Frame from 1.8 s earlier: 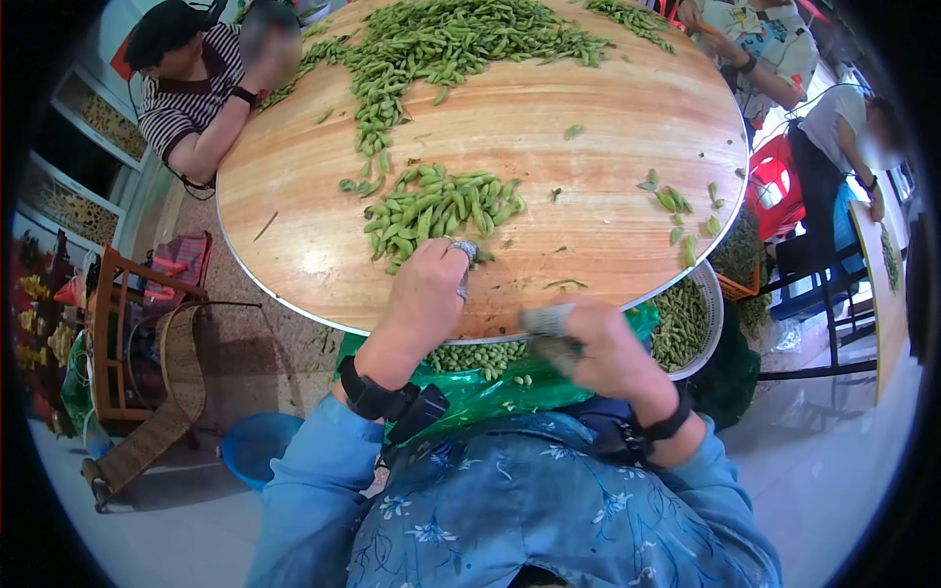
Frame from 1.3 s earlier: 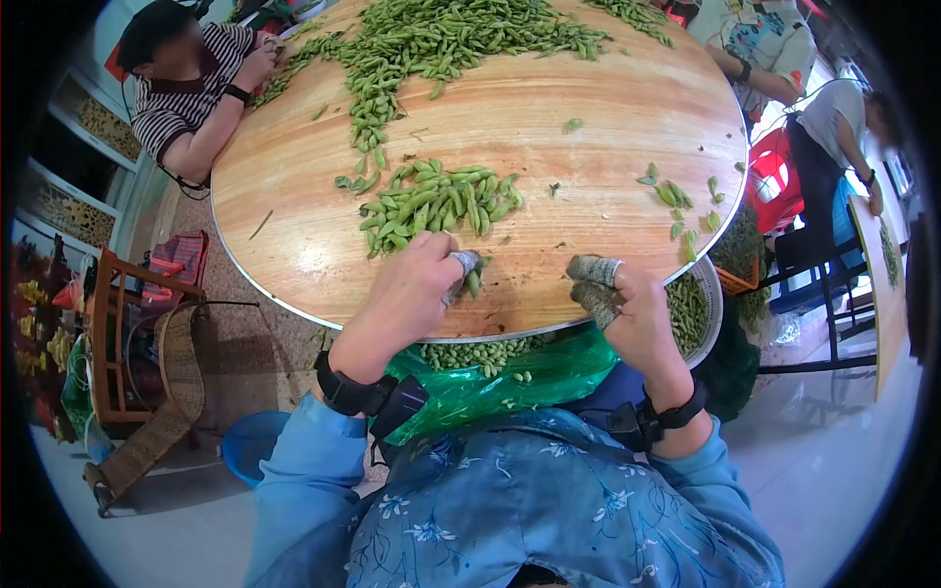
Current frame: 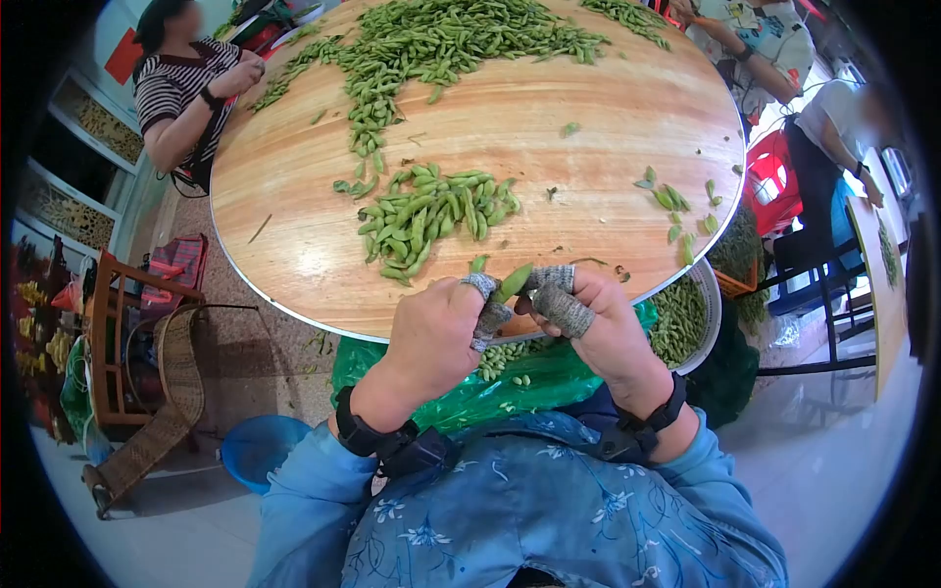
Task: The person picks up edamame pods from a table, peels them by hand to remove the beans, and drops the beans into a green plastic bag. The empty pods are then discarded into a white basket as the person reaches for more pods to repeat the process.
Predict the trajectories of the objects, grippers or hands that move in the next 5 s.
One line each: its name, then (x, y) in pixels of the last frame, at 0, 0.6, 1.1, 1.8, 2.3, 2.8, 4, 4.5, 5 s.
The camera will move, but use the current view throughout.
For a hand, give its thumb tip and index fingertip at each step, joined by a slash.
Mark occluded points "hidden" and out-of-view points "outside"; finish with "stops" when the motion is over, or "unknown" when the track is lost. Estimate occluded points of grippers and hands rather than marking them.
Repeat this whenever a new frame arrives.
green edamame pod: (512, 284) (521, 297) (507, 301) (510, 312) (506, 310) (514, 303) (510, 311) (516, 307) (511, 300)
left hand: (487, 314)/(487, 291) (481, 331)/(492, 307) (471, 306)/(489, 308) (496, 331)/(497, 313) (494, 323)/(503, 306) (481, 310)/(491, 290) (489, 315)/(502, 314) (497, 319)/(494, 302) (490, 313)/(488, 290)
right hand: (537, 304)/(522, 296) (541, 304)/(527, 303) (536, 307)/(521, 298) (525, 311)/(520, 303) (520, 317)/(520, 310) (531, 295)/(529, 291) (533, 308)/(514, 296) (536, 305)/(518, 298) (532, 299)/(517, 286)

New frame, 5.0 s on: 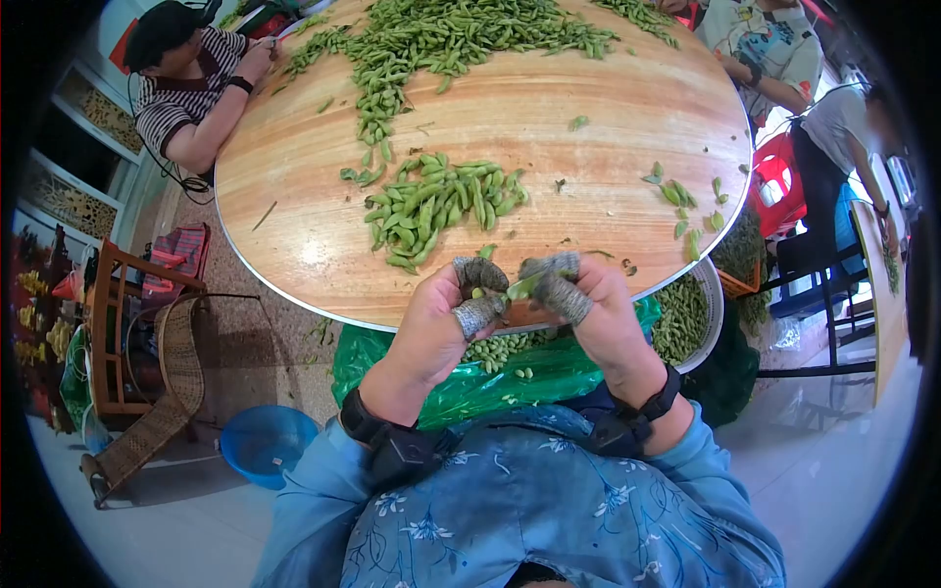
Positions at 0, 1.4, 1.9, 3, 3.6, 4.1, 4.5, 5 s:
green edamame pod: (519, 290) (620, 237) (620, 237) hidden hidden hidden hidden hidden
left hand: (498, 302)/(497, 279) (504, 352)/(520, 327) (429, 284)/(422, 266) (373, 251)/(372, 241) (500, 303)/(497, 282) (491, 324)/(492, 299) (483, 331)/(493, 306) (501, 333)/(501, 315)
right hand: (541, 288)/(526, 275) (667, 231)/(671, 207) (486, 303)/(466, 283) (559, 234)/(546, 217) (523, 292)/(513, 269) (542, 302)/(525, 291) (546, 295)/(531, 292) (537, 299)/(526, 296)

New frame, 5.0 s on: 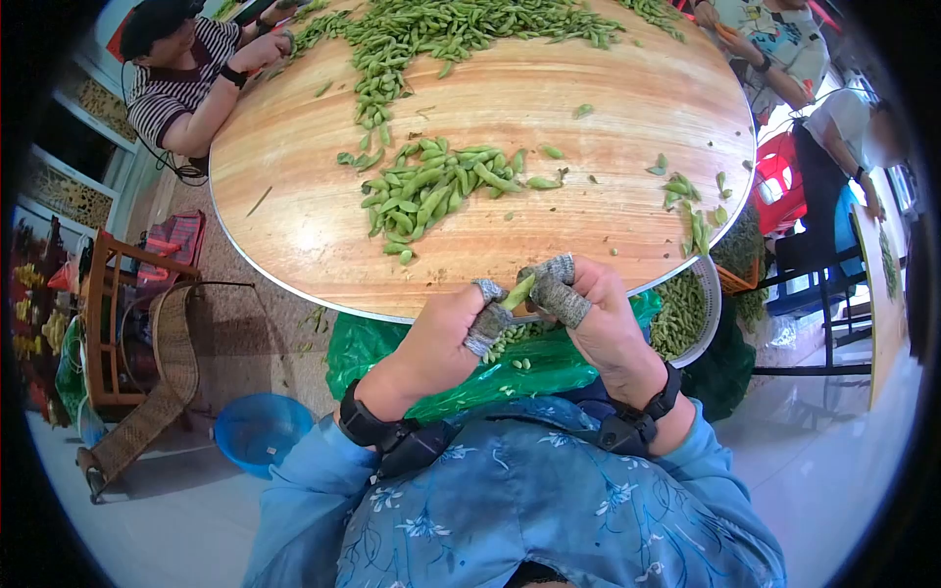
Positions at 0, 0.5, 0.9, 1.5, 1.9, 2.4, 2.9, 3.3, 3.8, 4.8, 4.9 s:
green edamame pod: (519, 293) (516, 284) (514, 280) (497, 291) (506, 285) (626, 204) (652, 176) stops
green plastic bag: (503, 370) (503, 370) (503, 370) (503, 370) (503, 370) (503, 370) (503, 370) (503, 370) (515, 376) (492, 414) (492, 414)
left hand: (501, 323)/(502, 305) (502, 309)/(497, 305) (499, 296)/(491, 292) (507, 299)/(494, 293) (501, 305)/(500, 313) (481, 371)/(497, 362) (497, 336)/(497, 317) (492, 333)/(497, 321) (458, 352)/(456, 340) (478, 388)/(475, 380) (487, 399)/(486, 391)
right hand: (541, 289)/(529, 286) (536, 290)/(520, 283) (525, 288)/(515, 283) (518, 296)/(511, 292) (512, 318)/(509, 311) (640, 203)/(645, 174) (677, 292)/(682, 272) (656, 318)/(661, 299) (550, 342)/(551, 340) (502, 400)/(489, 377) (491, 407)/(483, 390)

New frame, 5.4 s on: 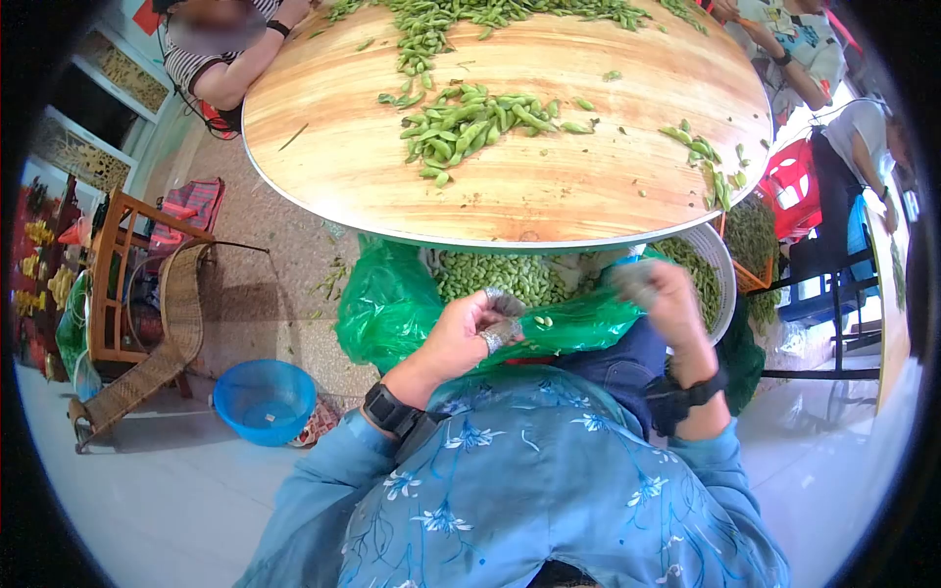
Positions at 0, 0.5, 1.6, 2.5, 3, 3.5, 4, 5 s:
green edamame pod: hidden hidden (543, 149) (567, 224) (572, 226) (558, 233) (551, 242) (547, 254)
left hand: (515, 324)/(517, 312) (472, 233)/(471, 214) (526, 158)/(527, 146) (536, 264)/(538, 243) (525, 268)/(528, 260) (545, 267)/(541, 254) (548, 269)/(544, 257) (540, 271)/(548, 265)
right hand: (625, 284)/(617, 280) (724, 268)/(711, 266) (610, 245)/(599, 221) (590, 239)/(574, 235) (584, 245)/(568, 246) (569, 247)/(561, 241) (570, 257)/(555, 249) (553, 277)/(545, 269)

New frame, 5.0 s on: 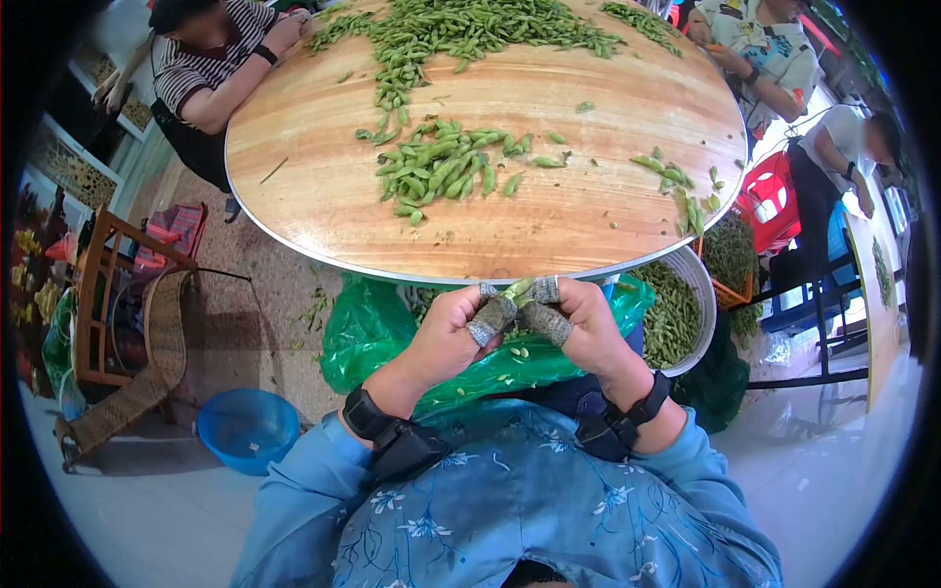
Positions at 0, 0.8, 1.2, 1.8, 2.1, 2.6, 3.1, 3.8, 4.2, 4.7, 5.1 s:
green edamame pod: (518, 291) (502, 307) (507, 309) (513, 307) (523, 315) (518, 321) (517, 321) (501, 317) (495, 321) (509, 330) (519, 327)
left hand: (510, 309)/(519, 302) (496, 323)/(506, 310) (495, 315)/(505, 308) (506, 325)/(506, 310) (510, 331)/(508, 309) (508, 341)/(499, 332) (502, 334)/(509, 317) (495, 313)/(507, 309) (488, 317)/(502, 310) (504, 347)/(493, 306) (499, 339)/(502, 305)
right hand: (524, 314)/(516, 306) (513, 331)/(510, 325) (518, 319)/(513, 310) (525, 335)/(524, 328) (537, 323)/(525, 315) (532, 325)/(522, 322) (525, 332)/(525, 326) (519, 336)/(521, 331) (509, 337)/(512, 332) (519, 343)/(509, 322) (529, 325)/(520, 321)

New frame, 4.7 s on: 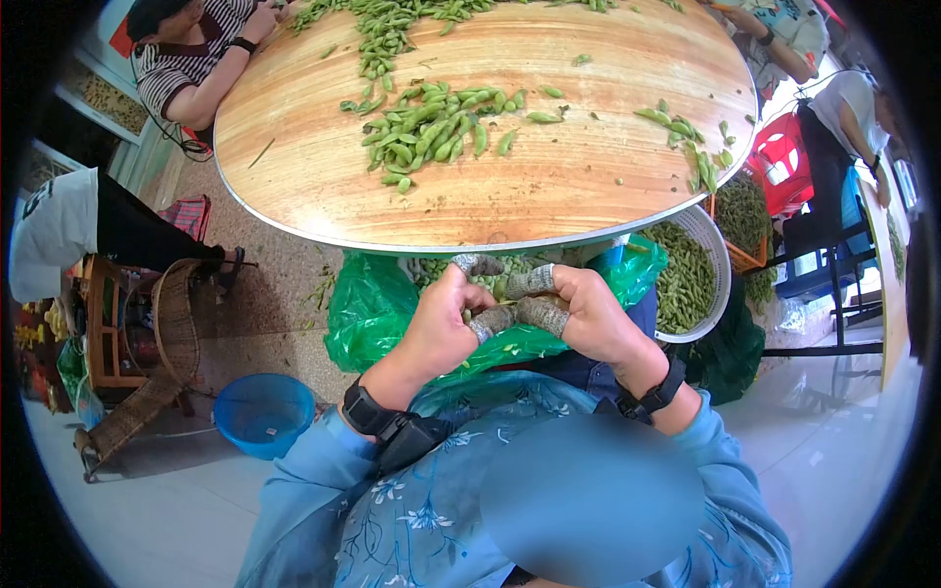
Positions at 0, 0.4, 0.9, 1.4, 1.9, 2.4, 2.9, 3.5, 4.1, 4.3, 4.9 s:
left hand: (505, 318)/(491, 273) (497, 310)/(500, 272) (457, 342)/(451, 313) (463, 358)/(462, 353) (470, 358)/(469, 344) (448, 299)/(447, 287) (492, 264)/(489, 248) (503, 287)/(499, 257) (510, 309)/(505, 278) (505, 298)/(500, 269) (503, 300)/(499, 271)
right hand: (520, 313)/(508, 290) (529, 293)/(520, 289) (685, 282)/(686, 256) (553, 345)/(559, 336) (567, 316)/(570, 305) (576, 327)/(570, 316) (583, 319)/(583, 309) (543, 305)/(536, 287) (530, 313)/(526, 296) (527, 308)/(522, 290) (525, 307)/(522, 286)

